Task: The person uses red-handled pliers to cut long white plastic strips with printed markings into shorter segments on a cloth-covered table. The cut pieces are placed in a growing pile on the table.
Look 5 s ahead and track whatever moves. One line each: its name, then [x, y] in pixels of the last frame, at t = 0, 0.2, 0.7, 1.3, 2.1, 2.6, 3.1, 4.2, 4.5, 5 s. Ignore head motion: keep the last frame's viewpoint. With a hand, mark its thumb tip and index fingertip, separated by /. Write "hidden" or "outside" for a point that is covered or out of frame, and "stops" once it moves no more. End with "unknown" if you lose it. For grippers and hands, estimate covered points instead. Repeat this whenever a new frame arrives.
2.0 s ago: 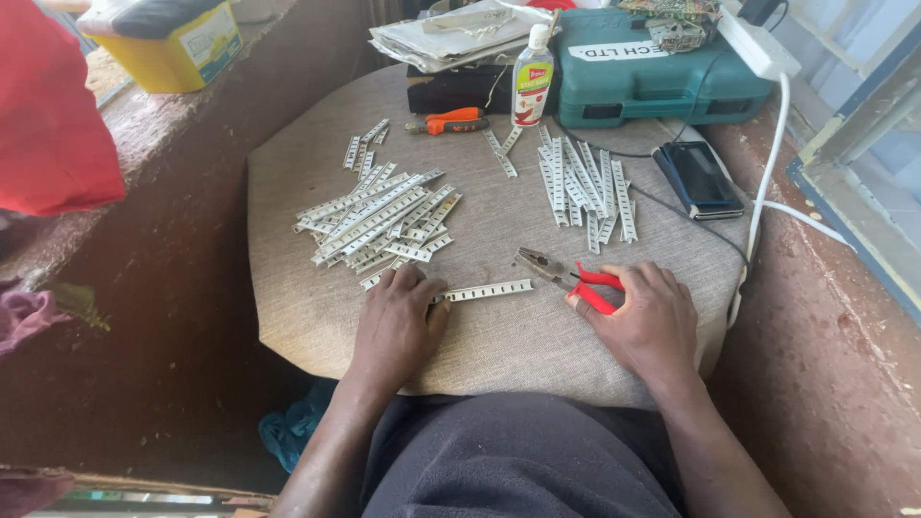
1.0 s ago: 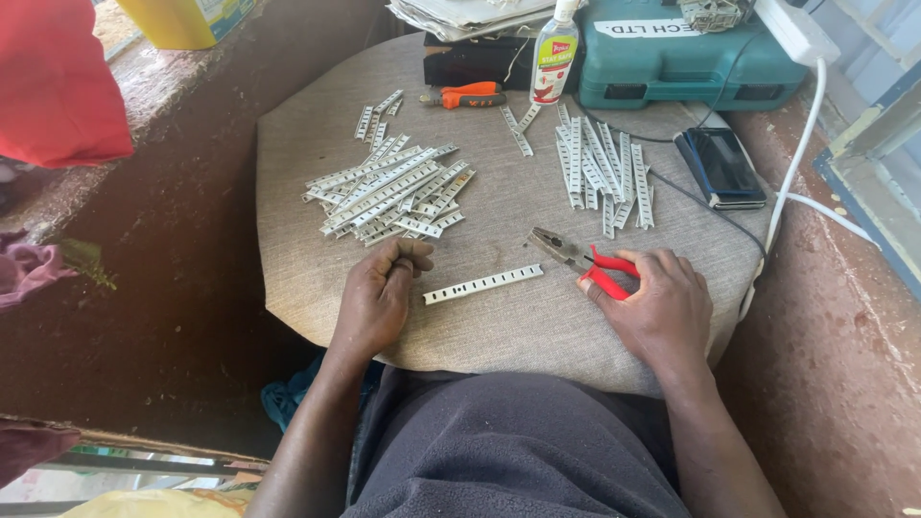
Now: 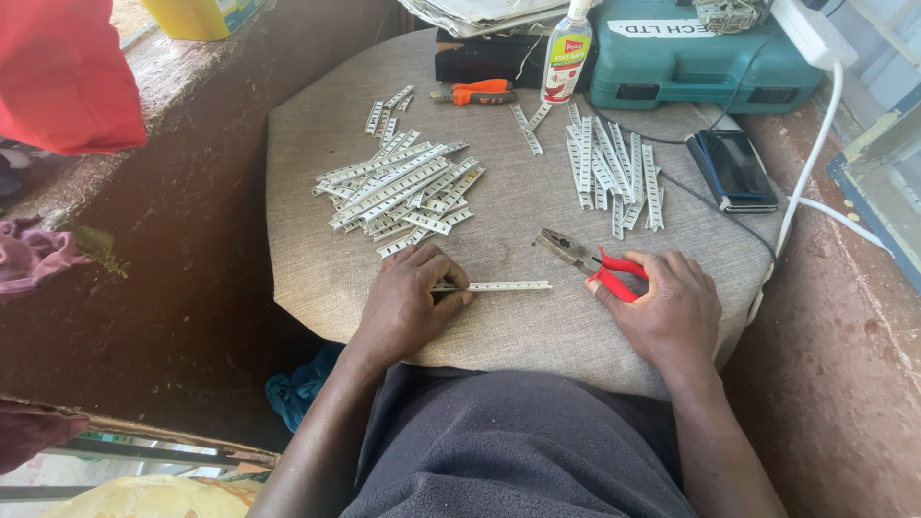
long white marked strip: [492, 286] [493, 286] [493, 290] [492, 292] [492, 292] [476, 264] [428, 219] [413, 224] [482, 261] [463, 253]
left hand: [464, 299]/[462, 290] [464, 300]/[461, 291] [453, 297]/[464, 293] [441, 285]/[467, 276] [476, 297]/[478, 281] [454, 280]/[451, 277] [420, 248]/[423, 225] [394, 238]/[431, 230] [455, 265]/[464, 264] [451, 266]/[455, 252]

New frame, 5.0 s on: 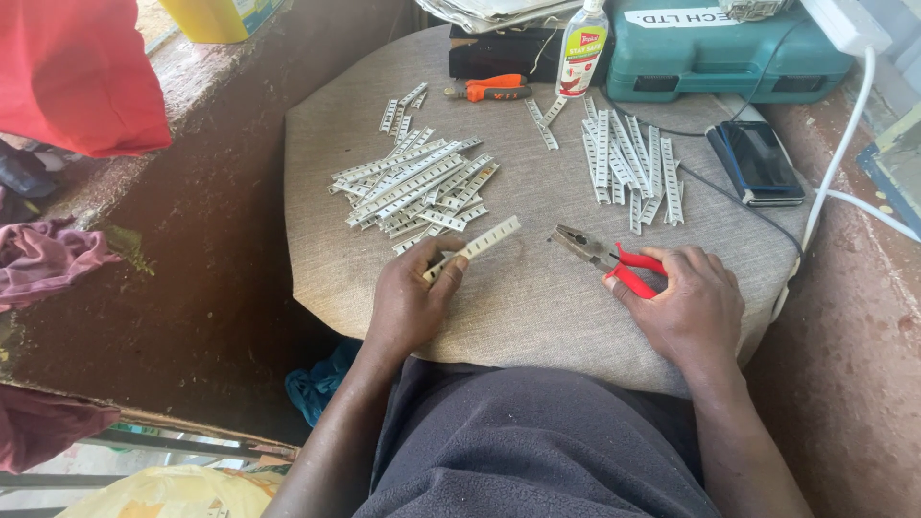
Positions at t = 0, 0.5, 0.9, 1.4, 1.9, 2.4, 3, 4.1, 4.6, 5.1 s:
red-handled pliers: [610, 262] [610, 264] [610, 264] [609, 268] [599, 273] [603, 279] [603, 277] [603, 305] [593, 309] [593, 312]
long white marked strip: [472, 248] [454, 226] hidden hidden hidden [440, 243] stops
short curved white marked strip: [554, 111] [554, 111] [554, 111] [565, 113] [511, 246] [494, 280] [488, 282] [510, 299] [512, 305] [515, 306]
left hand: [461, 261]/[464, 247] [453, 227]/[451, 214] [533, 152]/[545, 131] [542, 113]/[546, 118] [477, 247]/[489, 236] [458, 281]/[479, 261] [471, 275]/[481, 274] [480, 288]/[488, 284] stops
right hand: [604, 283]/[646, 255] [608, 286]/[644, 257] [603, 290]/[648, 257] [613, 293]/[647, 266] [601, 298]/[653, 270] [603, 299]/[640, 311] [600, 298]/[628, 298] [610, 335]/[615, 307] [605, 338]/[607, 313] [606, 343]/[600, 322]

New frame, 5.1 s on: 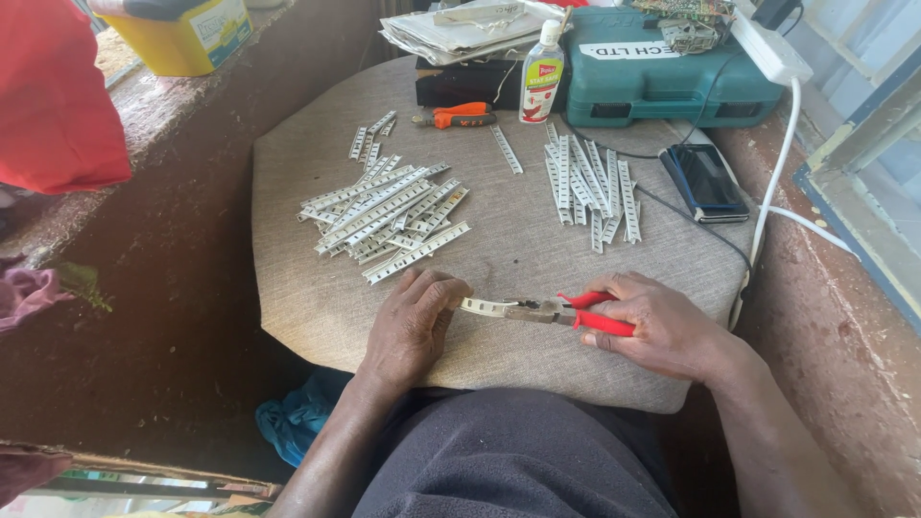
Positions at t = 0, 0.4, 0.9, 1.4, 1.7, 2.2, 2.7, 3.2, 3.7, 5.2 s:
short curved white marked strip: [492, 308] [491, 310] [488, 319] [493, 320] [492, 319] [492, 314] [491, 309] [494, 322] [493, 328] [477, 307]
left hand: [461, 296]/[469, 294] [463, 299]/[470, 297] [489, 332]/[477, 291] [497, 334]/[480, 312] [491, 326]/[485, 309] [507, 331]/[473, 309] [504, 328]/[465, 309] [493, 332]/[484, 316] [486, 331]/[491, 318] [501, 324]/[454, 312]
right hand: [579, 340]/[573, 322] [570, 336]/[566, 327] [569, 338]/[591, 298] [559, 330]/[585, 279] [559, 330]/[589, 283] [555, 324]/[588, 290] [557, 330]/[596, 307] [574, 316]/[566, 270] [578, 318]/[566, 271] [564, 320]/[586, 312]

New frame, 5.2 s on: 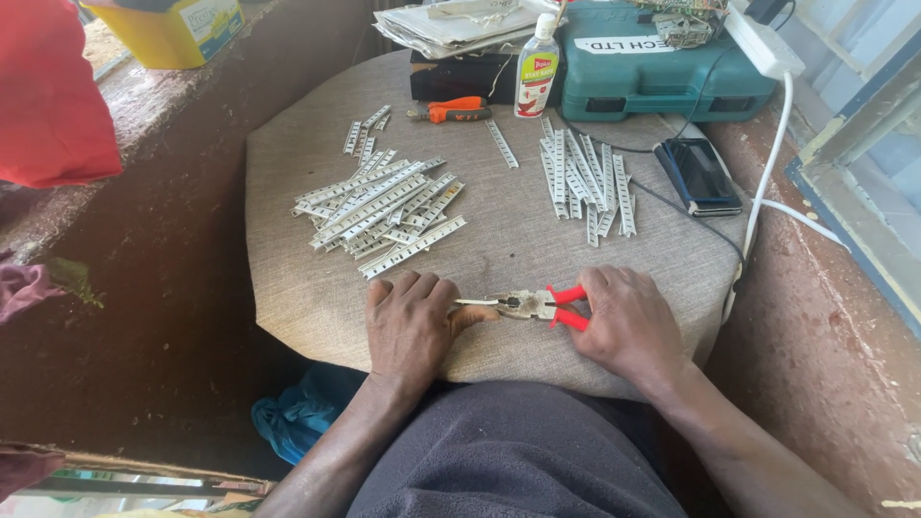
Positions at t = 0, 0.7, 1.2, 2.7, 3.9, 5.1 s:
short curved white marked strip: [472, 302] [473, 315] [473, 317] [478, 321] [479, 305] [467, 301]
left hand: [496, 319]/[449, 307] [471, 326]/[457, 309] [468, 326]/[464, 313] [473, 331]/[472, 317] [483, 328]/[447, 295] [479, 314]/[436, 298]
right hand: [559, 314]/[581, 306] [560, 320]/[580, 290] [551, 321]/[562, 263] [558, 308]/[556, 269] [558, 323]/[574, 291] [555, 321]/[568, 300]

